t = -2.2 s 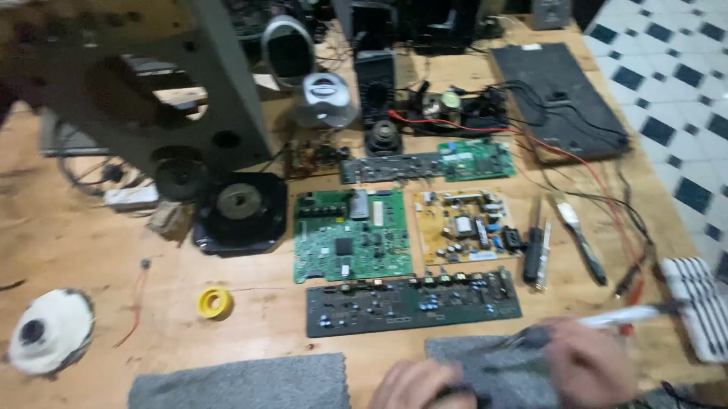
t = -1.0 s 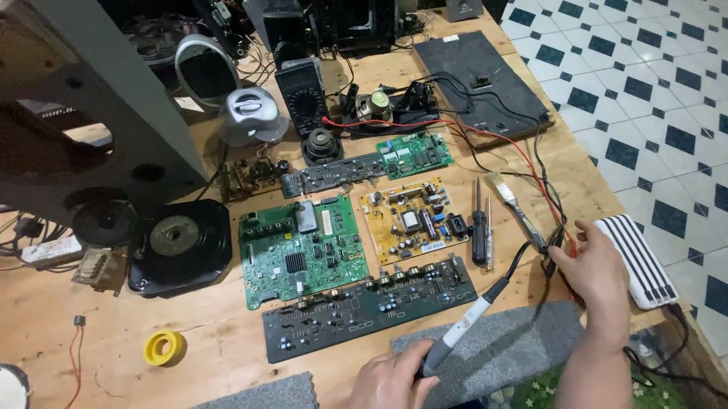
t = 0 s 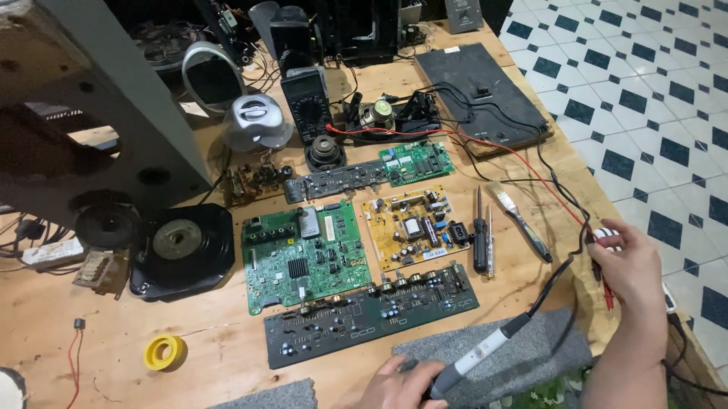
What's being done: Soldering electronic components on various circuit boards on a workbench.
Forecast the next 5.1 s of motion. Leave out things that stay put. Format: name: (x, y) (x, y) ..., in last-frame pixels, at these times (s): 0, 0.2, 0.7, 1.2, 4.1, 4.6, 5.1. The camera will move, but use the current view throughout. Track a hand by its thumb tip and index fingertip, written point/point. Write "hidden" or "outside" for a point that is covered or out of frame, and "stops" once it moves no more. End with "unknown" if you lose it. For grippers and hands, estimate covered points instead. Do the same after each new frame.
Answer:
grey soldering iron: (471, 360) (480, 370) (495, 383) hidden (490, 234) (529, 178) (550, 157)
yellow solder spool: (165, 352) (165, 352) (165, 352) (165, 352) (165, 352) (168, 355) (127, 329)
red multimeter probe: (605, 286) (613, 284) (535, 263) stops
black multimeter probe: (593, 259) (561, 262) stops
left hand: (449, 395)/(449, 372) outside/(459, 373) outside/(471, 395) outside/(496, 403) outside (165, 351)/(159, 360) (128, 327)/(111, 329)
right hand: (593, 244)/(601, 224) (602, 235)/(613, 222) (602, 223)/(601, 212) (531, 275)/(535, 232) (463, 234)/(457, 228) (527, 177)/(518, 163) (558, 128)/(548, 137)

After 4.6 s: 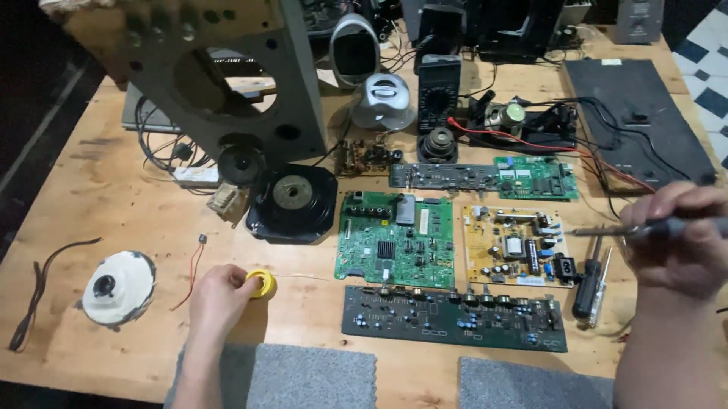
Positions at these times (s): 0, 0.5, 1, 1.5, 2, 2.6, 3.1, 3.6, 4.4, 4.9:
grey soldering iron: (688, 228) outside (624, 220) (503, 241) (524, 241) (565, 238) (558, 241) (540, 242) (548, 237) (563, 246)
yellow solder spool: (260, 284) (246, 252) (427, 203) (467, 246) (468, 242) (457, 240) (444, 231) (436, 223) (440, 242) (415, 231)
left hand: (256, 280)/(248, 285) (240, 251)/(228, 248) (410, 202)/(405, 191) (465, 250)/(464, 249) (462, 250)/(465, 230) (455, 255)/(453, 236) (441, 240)/(434, 218) (419, 219)/(434, 197) (445, 243)/(453, 226) (406, 228)/(417, 210)
right hand: (686, 227)/(677, 208) outside (568, 214)/(563, 207) (464, 258)/(461, 227) (476, 261)/(474, 235) (513, 246)/(508, 233) (516, 240)/(511, 240) (513, 239)/(516, 243) (518, 237)/(521, 245) (526, 240)/(530, 245)

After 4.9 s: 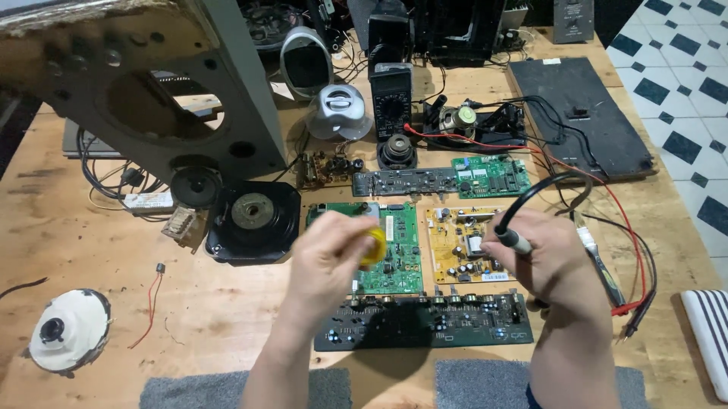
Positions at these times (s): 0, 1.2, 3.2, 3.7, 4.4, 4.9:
grey soldering iron: (519, 243) (465, 260) (608, 229) outside (694, 273) (453, 218)
yellow solder spool: (371, 245) (381, 262) (335, 233) (356, 248) (293, 220) (280, 219)
left hand: (365, 241)/(374, 222) (386, 250)/(397, 233) (337, 231)/(338, 208) (353, 249)/(358, 226) (294, 214)/(294, 196) (284, 211)/(278, 199)
right hand: (484, 241)/(489, 245) (439, 237)/(444, 249) (599, 221)/(540, 205) (716, 292)/outside (705, 281)/(662, 256) (419, 218)/(435, 204)

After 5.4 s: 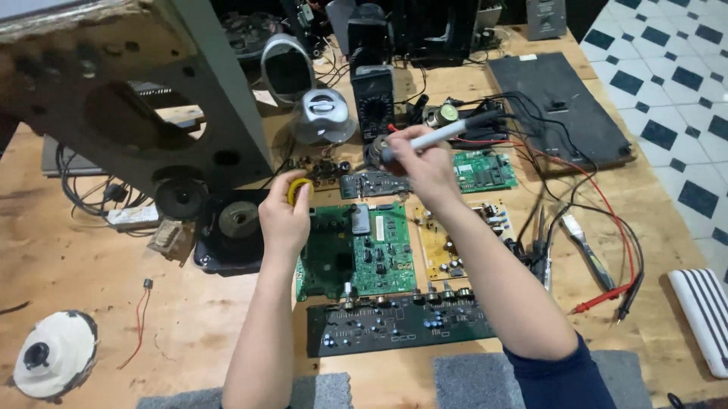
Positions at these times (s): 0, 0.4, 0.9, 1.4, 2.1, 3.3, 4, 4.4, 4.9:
grey soldering iron: (423, 141) (420, 150) (408, 153) (404, 153) (430, 153) (467, 139) (401, 149) stops
yellow solder spool: (299, 191) (296, 196) (301, 200) (296, 199) (331, 204) (288, 194) (299, 197) stops
left hand: (302, 186)/(300, 171) (300, 191)/(298, 179) (302, 196)/(303, 187) (297, 193)/(299, 185) (328, 191)/(327, 181) (293, 184)/(287, 175) (303, 193)/(301, 183) stops
right hand: (388, 144)/(391, 140) (382, 144)/(382, 150) (369, 165)/(373, 160) (363, 166)/(367, 163) (373, 170)/(371, 155) (420, 128)/(410, 141) (360, 165)/(363, 156) (359, 165)/(362, 159) (361, 166)/(362, 162)

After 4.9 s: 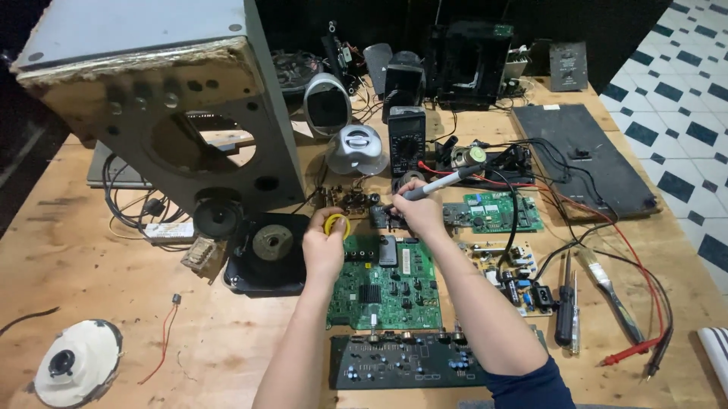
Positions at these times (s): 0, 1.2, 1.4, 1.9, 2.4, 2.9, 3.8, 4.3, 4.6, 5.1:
grey soldering iron: (430, 187) (427, 179) (427, 179) (431, 180) (443, 227) (443, 230) (446, 229) (439, 231) (441, 231) (450, 228)
yellow solder spool: (337, 225) (345, 228) (342, 229) (339, 228) (348, 228) (354, 231) (362, 234) (369, 238) stops
left hand: (340, 222)/(339, 212) (345, 225)/(347, 216) (343, 225)/(344, 216) (339, 224)/(339, 216) (356, 226)/(355, 217) (362, 228)/(361, 219) (369, 230)/(367, 219) (376, 234)/(376, 224) stops
right hand: (392, 200)/(393, 196) (390, 197)/(393, 190) (391, 198)/(394, 190) (397, 196)/(399, 190) (405, 225)/(408, 216) (409, 227)/(411, 216) (414, 220)/(417, 209) (411, 226)/(413, 213) (414, 226)/(414, 213) (420, 222)/(421, 208)

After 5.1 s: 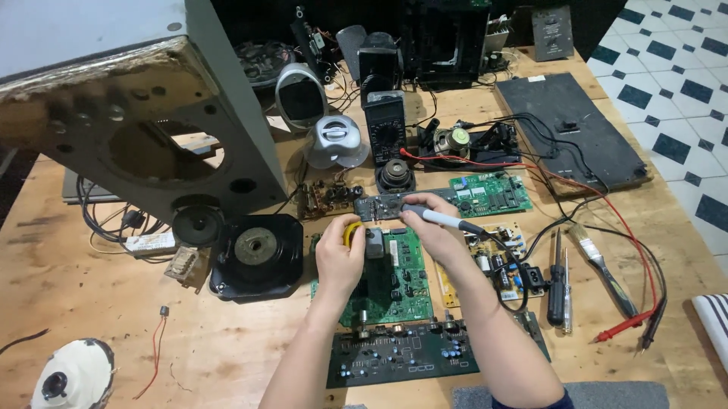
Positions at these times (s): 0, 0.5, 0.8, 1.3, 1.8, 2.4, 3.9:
grey soldering iron: (435, 217) (427, 217) (429, 215) (432, 215) (442, 212) (439, 214) (478, 234)
yellow solder spool: (353, 233) (354, 231) (355, 231) (359, 232) (363, 236) (362, 235) (429, 192)
left hand: (359, 229)/(359, 217) (357, 230)/(359, 217) (357, 229)/(360, 217) (361, 231)/(363, 219) (368, 232)/(369, 221) (368, 233)/(369, 221) (435, 179)/(432, 162)

